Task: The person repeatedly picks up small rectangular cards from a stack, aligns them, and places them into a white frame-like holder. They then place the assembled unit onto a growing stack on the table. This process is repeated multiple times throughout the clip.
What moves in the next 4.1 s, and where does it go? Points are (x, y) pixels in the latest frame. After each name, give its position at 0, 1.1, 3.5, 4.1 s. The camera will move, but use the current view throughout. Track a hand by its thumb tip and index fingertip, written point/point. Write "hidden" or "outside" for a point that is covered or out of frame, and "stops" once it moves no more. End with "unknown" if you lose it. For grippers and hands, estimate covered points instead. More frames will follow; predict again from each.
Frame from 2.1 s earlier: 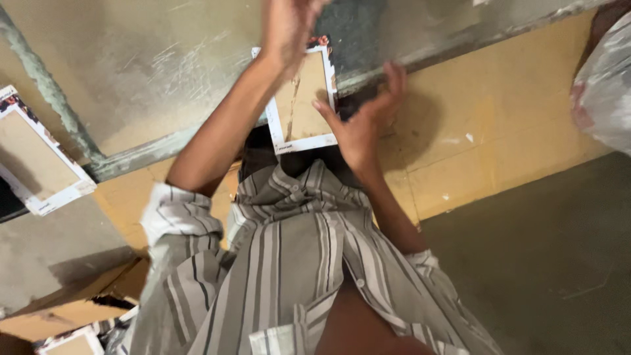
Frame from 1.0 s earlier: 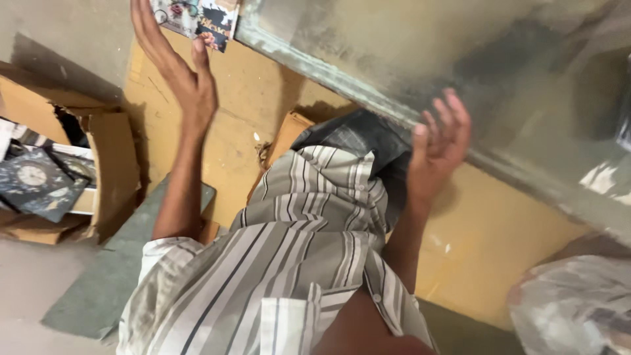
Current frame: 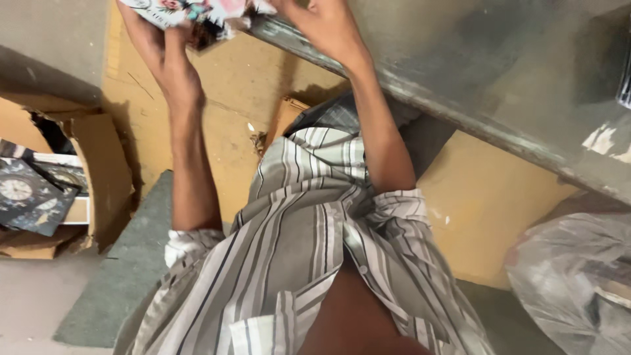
butterfly-print covered board: (197, 12) outside outside outside
left hand: (181, 24)/outside (210, 30)/(197, 19) unknown
right hand: outside outside (455, 179)/(462, 170) (453, 176)/(458, 167)

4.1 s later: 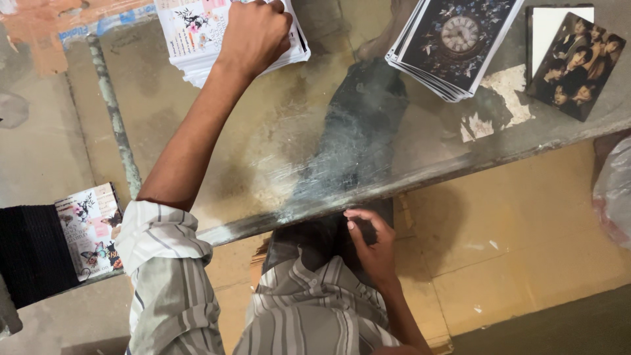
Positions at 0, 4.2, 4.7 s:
butterfly-print covered board: (222, 20) (239, 25) (243, 22)
left hand: (280, 34)/(274, 33) outside/(229, 12) unknown
right hand: (351, 222)/(350, 213) (299, 127)/(322, 81) (273, 37)/(293, 2)

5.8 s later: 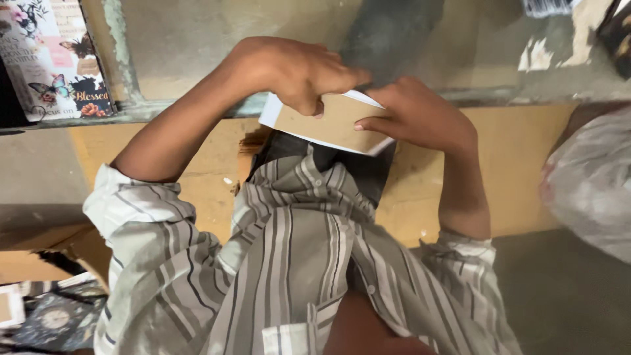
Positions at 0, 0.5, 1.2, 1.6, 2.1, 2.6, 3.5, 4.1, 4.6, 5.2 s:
butterfly-print covered board: (328, 120) (346, 79) (349, 77) (352, 72) (351, 70) (341, 75) (352, 99) (371, 80) (357, 77) (362, 73)
left hand: (317, 115)/(365, 76) (314, 58)/(344, 26) (320, 67)/(343, 46) (322, 57)/(333, 42) (340, 84)/(309, 23) (345, 40)/(315, 10) (327, 87)/(361, 68) (343, 67)/(361, 57) (345, 65)/(362, 56) (341, 61)/(362, 49)
right hand: (358, 126)/(367, 110) (381, 57)/(379, 30) (355, 77)/(361, 35) (353, 88)/(399, 36) (356, 88)/(417, 31) (313, 108)/(399, 41) (395, 107)/(397, 91) (409, 71)/(403, 49) (369, 78)/(370, 46) (369, 83)/(391, 39)

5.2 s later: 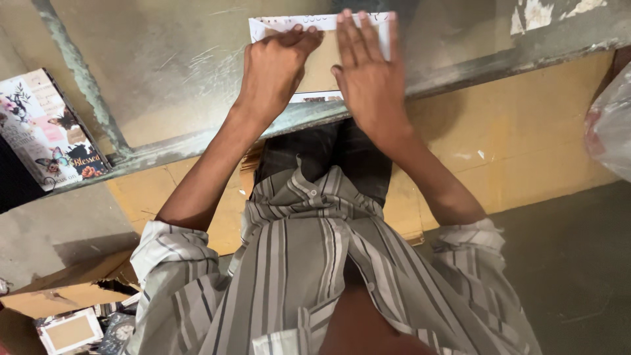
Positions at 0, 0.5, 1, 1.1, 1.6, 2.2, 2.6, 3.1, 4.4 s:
butterfly-print covered board: (321, 59) (315, 64) (315, 63) (312, 60) (329, 64) (323, 71) (327, 73) (348, 79) (343, 86)
left hand: (296, 52)/(314, 33) (359, 85)/(329, 21) (320, 86)/(287, 26) (323, 60)/(292, 4) (311, 26)/(283, 12) (297, 32)/(284, 38) (308, 35)/(288, 27) (317, 68)/(326, 72) (296, 34)/(316, 64)
right hand: (333, 67)/(343, 14) (334, 74)/(373, 16) (310, 103)/(332, 50) (301, 108)/(331, 54) (323, 105)/(408, 50) (324, 110)/(405, 49) (324, 112)/(403, 48) (374, 74)/(409, 21) (378, 32)/(373, 34)

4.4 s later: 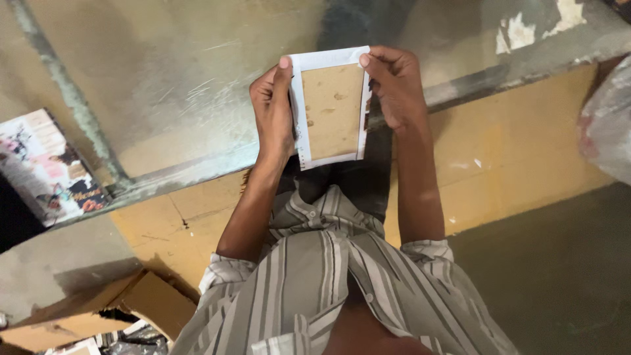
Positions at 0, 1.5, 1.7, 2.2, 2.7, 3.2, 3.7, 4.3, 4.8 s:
butterfly-print covered board: (331, 106) (313, 108) (309, 110) (301, 113) (300, 100) (316, 78) (346, 107) (326, 100) (325, 111)
right hand: (362, 57)/(357, 58) (318, 102)/(316, 60) (316, 101)/(326, 66) (310, 106)/(363, 45) (298, 137)/(360, 58) (338, 121)/(416, 91) (367, 101)/(371, 90) (382, 60)/(363, 79) (364, 72)/(361, 68)

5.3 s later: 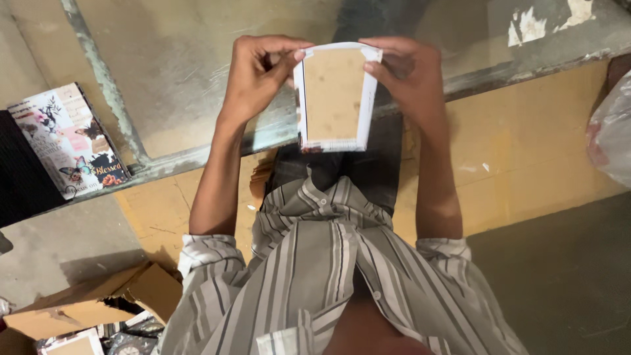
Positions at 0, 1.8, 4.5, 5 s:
butterfly-print covered board: (334, 96) (304, 99) (73, 123) (73, 123)
left hand: (303, 51)/(313, 41) (365, 49)/(374, 33) unknown
right hand: (364, 66)/(364, 44) (326, 103)/(385, 45) (358, 57)/(366, 33) (358, 63)/(365, 43)

